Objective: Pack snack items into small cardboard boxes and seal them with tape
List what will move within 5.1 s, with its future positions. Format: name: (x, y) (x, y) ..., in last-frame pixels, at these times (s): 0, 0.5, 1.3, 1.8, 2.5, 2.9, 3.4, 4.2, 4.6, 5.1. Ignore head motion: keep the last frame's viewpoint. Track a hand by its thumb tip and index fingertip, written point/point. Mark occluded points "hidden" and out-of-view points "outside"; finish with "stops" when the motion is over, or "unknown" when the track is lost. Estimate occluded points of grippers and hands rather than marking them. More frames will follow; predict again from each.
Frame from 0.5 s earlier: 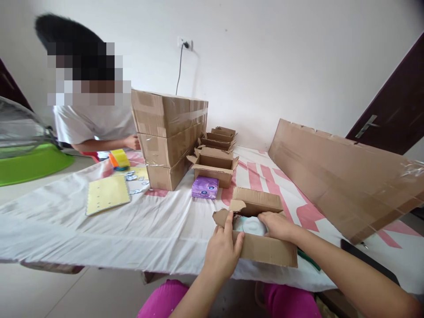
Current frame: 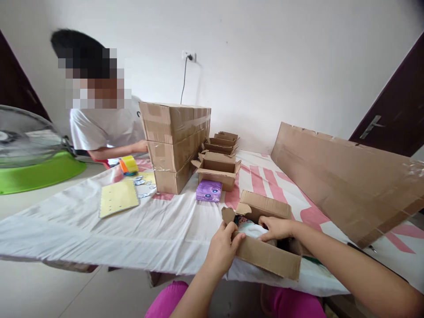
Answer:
small open cardboard box: (264, 237) (264, 240) (232, 208) stops
pack of wet wipes: (254, 231) (254, 228) (283, 262) (279, 261) (305, 213) (294, 245) (231, 241) (233, 242) (235, 244) (232, 245)
left hand: (240, 233)/(238, 236) (237, 233)/(235, 235) (283, 283)/(265, 234) (276, 268)/(257, 235) (299, 216)/(286, 203) (293, 252)/(276, 229) (224, 245)/(209, 228) (213, 195)/(212, 190) (217, 199)/(218, 195) (216, 200)/(217, 195)
right hand: (260, 243)/(259, 230) (263, 244)/(258, 226) (292, 283)/(285, 248) (287, 285)/(296, 268) (310, 225)/(312, 214) (304, 257)/(305, 242) (246, 249)/(246, 233) (248, 253)/(249, 234) (254, 253)/(248, 237) (253, 212)/(249, 205)

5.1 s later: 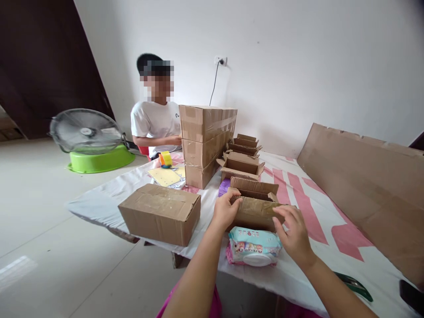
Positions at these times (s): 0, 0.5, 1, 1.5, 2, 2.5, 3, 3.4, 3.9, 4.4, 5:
right hand: (277, 218)/(273, 210) (255, 198)/(253, 201) (255, 198)/(255, 201) (257, 201)/(253, 202) (244, 198)/(242, 200) (250, 204)/(245, 206) (256, 207)/(253, 208) (248, 210)/(242, 207) (261, 213)/(255, 215) (274, 215)/(266, 218) (288, 227)/(289, 232)

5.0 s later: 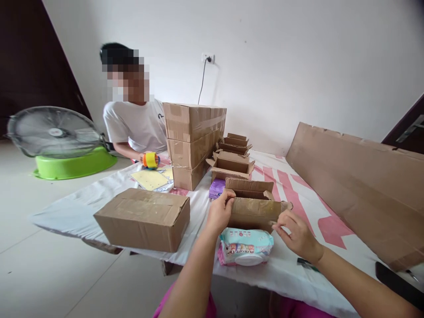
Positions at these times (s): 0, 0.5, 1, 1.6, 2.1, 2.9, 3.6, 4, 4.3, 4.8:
left hand: (231, 199)/(235, 197) (231, 199)/(235, 197) (233, 201)/(237, 197) (235, 202)/(239, 199) (235, 201)/(239, 199) (237, 202)/(241, 200) (238, 202)/(241, 200) (237, 202)/(240, 199) (240, 204)/(243, 202) (246, 216)/(243, 227)
right hand: (278, 224)/(279, 229) (267, 214)/(265, 211) (251, 198)/(252, 203) (257, 208)/(255, 212) (256, 209)/(250, 201) (274, 212)/(268, 219) (275, 217)/(268, 213) (308, 208)/(306, 206) (310, 205)/(309, 209) (277, 187)/(274, 181)

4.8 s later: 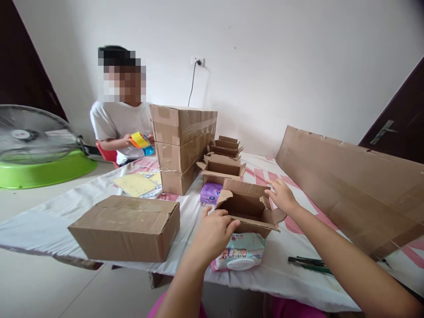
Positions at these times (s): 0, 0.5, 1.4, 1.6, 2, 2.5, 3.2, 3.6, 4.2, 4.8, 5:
small open cardboard box: (245, 210) (235, 224) (240, 228) (238, 228) (239, 230) (236, 228) (238, 227) (238, 228) (240, 226) stops
left hand: (237, 219)/(234, 231) (250, 227)/(242, 221) (222, 206)/(226, 202) (230, 209)/(227, 204) (245, 214)/(234, 203) (244, 211)/(237, 205) (241, 207)/(239, 205) (242, 208)/(239, 207) (242, 209)/(240, 211) (234, 206)/(235, 206) (234, 207)/(235, 206)
right hand: (268, 189)/(264, 182) (259, 210)/(258, 216) (237, 210)/(237, 212) (234, 212)/(235, 213) (234, 211)/(235, 212) (232, 205)/(231, 206) (230, 208)/(221, 206) (225, 203)/(223, 205) (246, 173)/(244, 172) (273, 203)/(273, 205) (268, 218)/(264, 212)

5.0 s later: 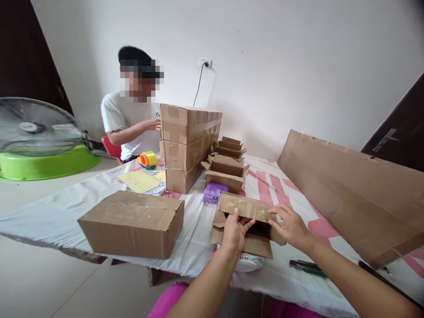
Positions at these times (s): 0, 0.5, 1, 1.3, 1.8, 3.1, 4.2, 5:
small open cardboard box: (245, 226) (245, 221) (245, 214) (229, 202) (223, 205) (229, 187) stops
pack of wet wipes: (248, 262) (248, 262) (248, 262) (248, 262) (239, 252) (229, 233) (220, 212) (216, 204)
left hand: (239, 207)/(240, 207) (242, 206)/(239, 201) (230, 210)/(225, 198) (191, 193)/(195, 191) (193, 194)/(197, 192) (218, 213)/(208, 209) (218, 228)/(221, 206) (213, 215)/(209, 197)
right hand: (272, 220)/(268, 214) (272, 200)/(267, 198) (267, 186)/(267, 192) (252, 182)/(253, 186) (267, 256)/(256, 231) (230, 247)/(234, 233) (228, 232)/(231, 225) (235, 231)/(229, 230)

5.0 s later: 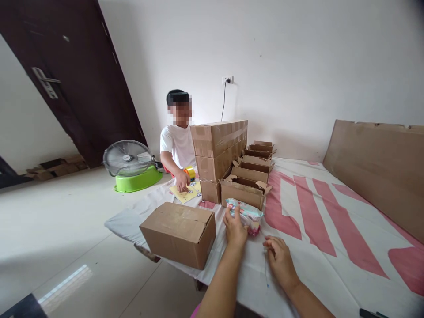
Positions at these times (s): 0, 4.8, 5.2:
pack of wet wipes: (244, 216) (248, 204) (248, 204)
left hand: (244, 227)/(239, 207) (254, 226)/(252, 223) (252, 226)/(251, 224)
right hand: (270, 249)/(264, 246) outside unknown

